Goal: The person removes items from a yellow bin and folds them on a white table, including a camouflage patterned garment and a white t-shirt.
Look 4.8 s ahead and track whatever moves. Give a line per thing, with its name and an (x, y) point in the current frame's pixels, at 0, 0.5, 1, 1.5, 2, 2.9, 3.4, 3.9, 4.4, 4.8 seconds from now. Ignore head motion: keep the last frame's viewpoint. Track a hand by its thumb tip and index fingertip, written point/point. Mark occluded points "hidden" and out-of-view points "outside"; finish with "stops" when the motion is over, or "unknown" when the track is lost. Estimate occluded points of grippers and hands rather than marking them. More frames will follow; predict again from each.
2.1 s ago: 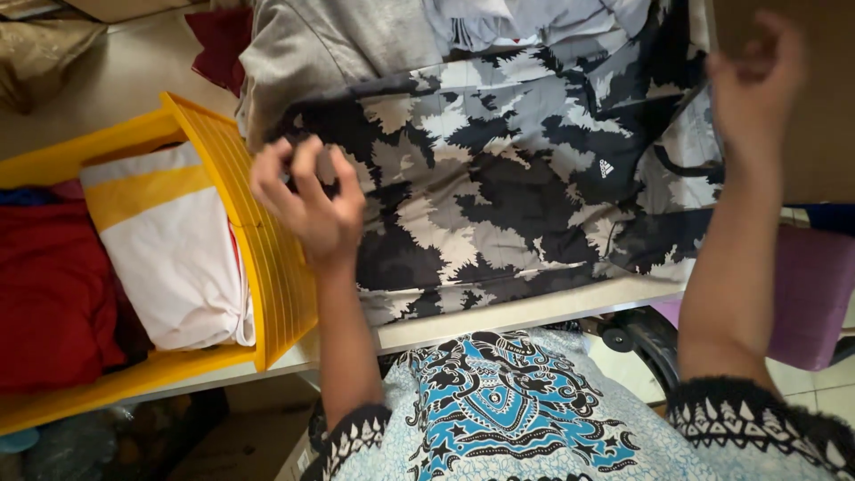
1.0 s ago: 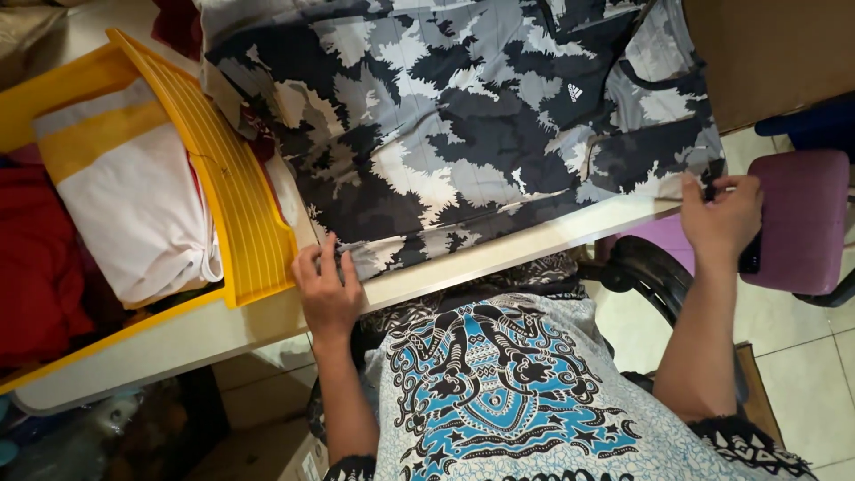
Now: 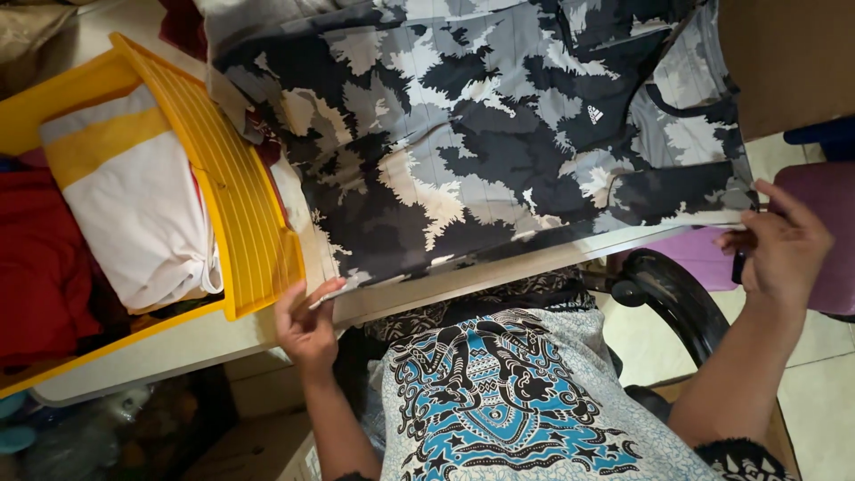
black and grey camouflage garment: (488, 134) (483, 130) (500, 161) (502, 138) (491, 133) (492, 142) (475, 142) (488, 171) (506, 211) (497, 215)
left hand: (330, 297)/(312, 284) (305, 291)/(300, 287) (307, 274)/(307, 268) (251, 173)/(251, 168) (289, 142)/(250, 134) (282, 158)/(263, 146) (273, 155)/(259, 149) (269, 182)/(254, 175) (307, 217)/(286, 204) (299, 217)/(278, 212)
right hand: (745, 223)/(754, 199) (739, 216)/(751, 204) (758, 216)/(764, 207) (768, 29)/(779, 19) (688, 49)/outside (602, 104)/(613, 76) (600, 106)/(610, 77) (639, 150)/(639, 128) (670, 158)/(648, 139) (537, 156)/(538, 150)

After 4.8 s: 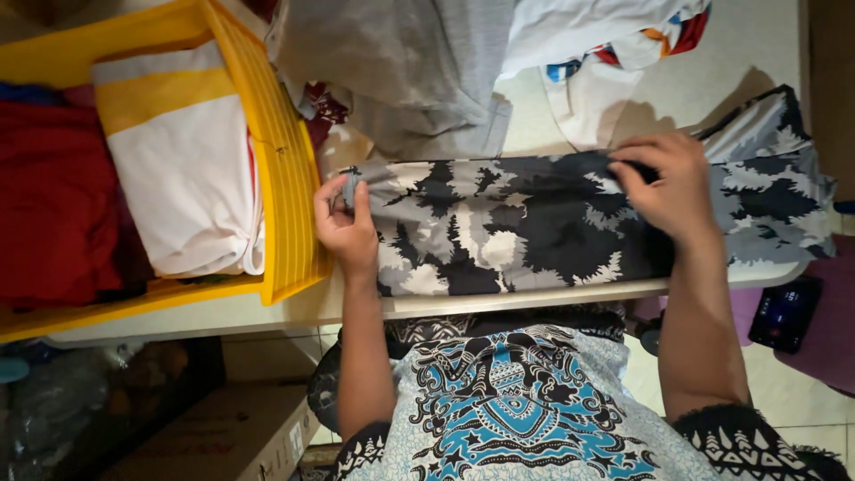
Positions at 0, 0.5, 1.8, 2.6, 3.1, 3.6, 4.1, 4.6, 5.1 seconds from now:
black and grey camouflage garment: (574, 218) (581, 211) (589, 212) (607, 201) (598, 190) (586, 193) (594, 192) (608, 203) (610, 202)
left hand: (363, 187)/(345, 178) (361, 192)/(353, 184) (405, 187)/(405, 160) (400, 183)/(391, 178) (414, 221)/(411, 215) (415, 220)/(408, 209) (400, 178)/(360, 176) (401, 188)/(361, 154) (392, 180)/(354, 145)
right hand: (614, 166)/(617, 161) (627, 147)/(630, 139) (611, 181)/(624, 140) (642, 160)/(670, 117) (651, 156)/(689, 121) (652, 153)/(695, 118) (653, 156)/(689, 124) (654, 162)/(693, 129) (657, 164)/(693, 129)

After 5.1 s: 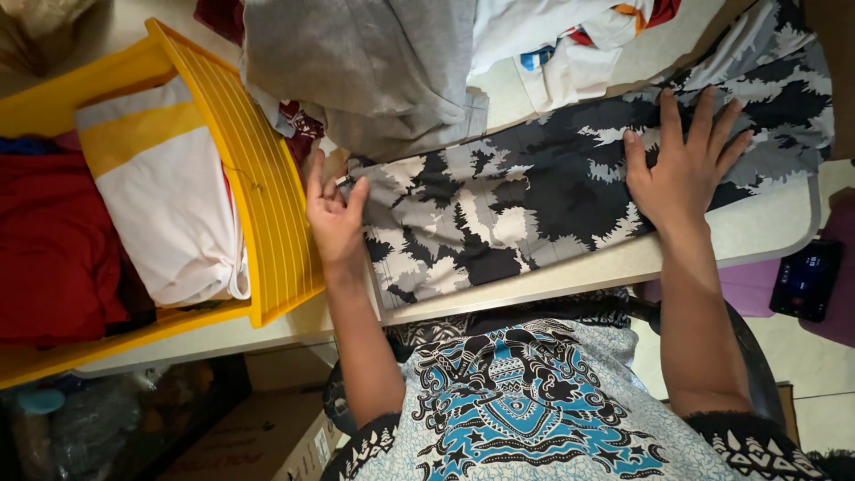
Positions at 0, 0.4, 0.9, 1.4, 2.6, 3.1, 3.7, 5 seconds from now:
black and grey camouflage garment: (585, 180) (582, 182) (580, 180) (575, 185) (547, 176) (566, 183) (575, 180) (547, 203)
left hand: (364, 181)/(323, 150) (364, 182)/(323, 159) (347, 182)/(338, 167) (565, 216)/(570, 159) (349, 191)/(334, 161) (353, 190)/(318, 164) (343, 198)/(336, 170) (312, 217)/(302, 208)
right hand: (631, 135)/(665, 96) (632, 135)/(666, 97) (627, 134)/(663, 95) (622, 136)/(657, 94) (417, 305)/(393, 272) (411, 296)/(371, 263) (431, 296)/(376, 303) (412, 336)/(418, 335)

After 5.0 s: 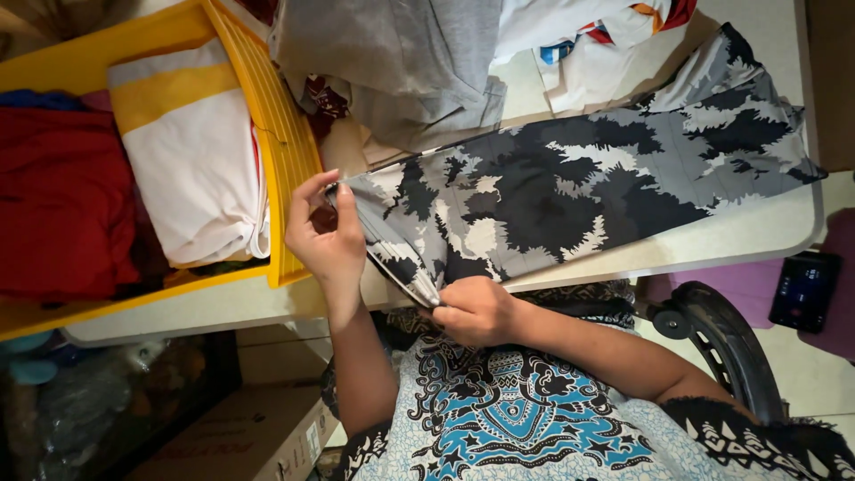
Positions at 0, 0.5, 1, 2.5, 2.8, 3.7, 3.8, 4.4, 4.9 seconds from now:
black and grey camouflage garment: (581, 187) (595, 175) (603, 175) (598, 177) (601, 182) (601, 174) (601, 174) (613, 175) (619, 174)
left hand: (343, 187)/(335, 176) (408, 132)/(408, 110) (445, 132)/(440, 116) (426, 130)/(423, 126) (426, 128)/(418, 114) (398, 120)/(401, 108) (398, 119)/(404, 107) (404, 119)/(410, 112) (400, 117)/(410, 113)
right hand: (430, 315)/(439, 312) (477, 280)/(477, 263) (594, 217)/(603, 201) (498, 194)/(499, 199) (487, 184)/(501, 188) (524, 188)/(555, 128) (530, 206)/(556, 144) (548, 164)/(562, 158) (548, 134)/(564, 132)

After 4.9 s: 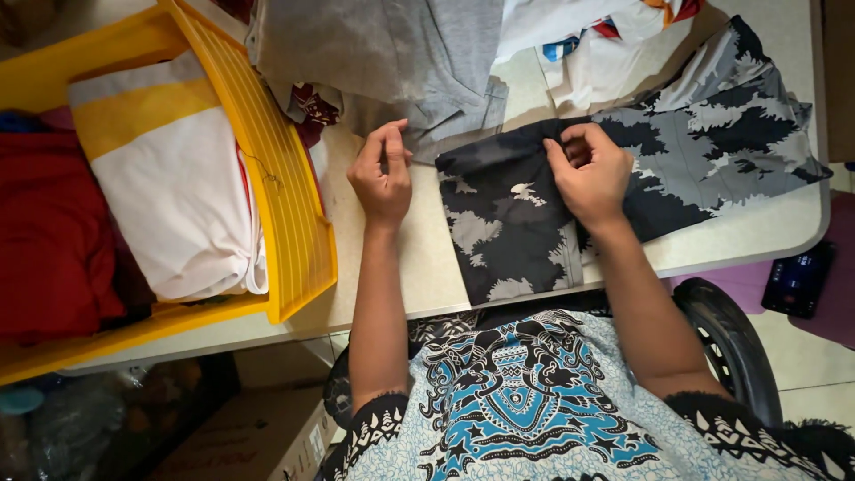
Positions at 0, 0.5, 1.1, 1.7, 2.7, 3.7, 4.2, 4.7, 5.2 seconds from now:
black and grey camouflage garment: (621, 180) (621, 184) (621, 182) (621, 181) (606, 182) (611, 172) (638, 168) (656, 174) (610, 187)
left hand: (393, 131)/(403, 125) (437, 157)/(436, 152) (441, 156)/(443, 151) (444, 155)/(439, 135) (416, 142)/(406, 148) (409, 146)/(399, 154) (419, 156)/(410, 161) (529, 132)/(527, 126) (494, 134)/(488, 131)
right hand: (548, 140)/(564, 137) (551, 132)/(561, 129) (548, 133)/(557, 132) (557, 128)/(565, 126) (531, 216)/(556, 193) (639, 138)/(632, 112) (771, 167)/(826, 125) (534, 257)/(558, 241) (517, 279)/(519, 274)

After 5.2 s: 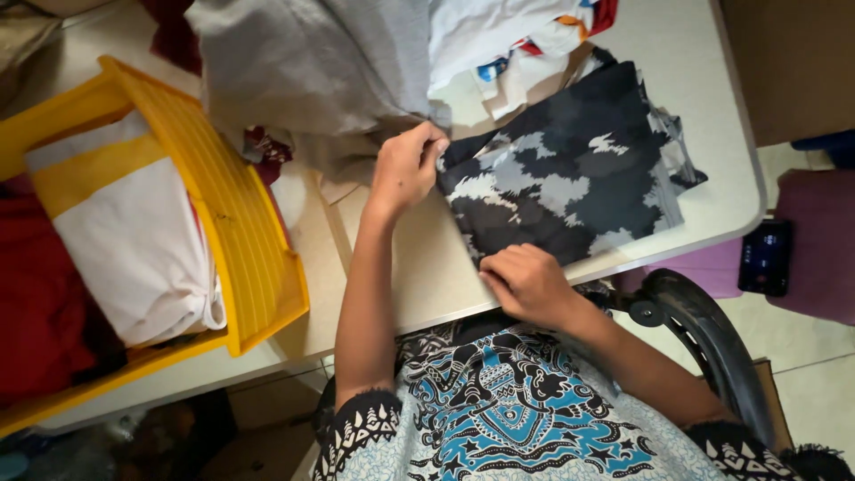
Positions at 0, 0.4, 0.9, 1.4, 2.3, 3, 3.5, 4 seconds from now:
black and grey camouflage garment: (564, 176) (554, 175) (544, 179) (548, 182) (552, 183) (557, 176) (543, 170) (535, 167)
left hand: (445, 139)/(440, 138) (452, 193)/(441, 183) (447, 169)/(445, 163) (445, 173)/(446, 169) (443, 170)/(439, 157) (434, 162)/(434, 161) (407, 147)/(393, 132) (400, 143)/(389, 126)
right hand: (485, 275)/(486, 270) (542, 167)/(540, 153) (637, 147)/(638, 132) (642, 142)/(644, 145) (661, 59)/(667, 59) (502, 216)/(518, 215) (470, 283)/(484, 283) (462, 273)/(476, 266)

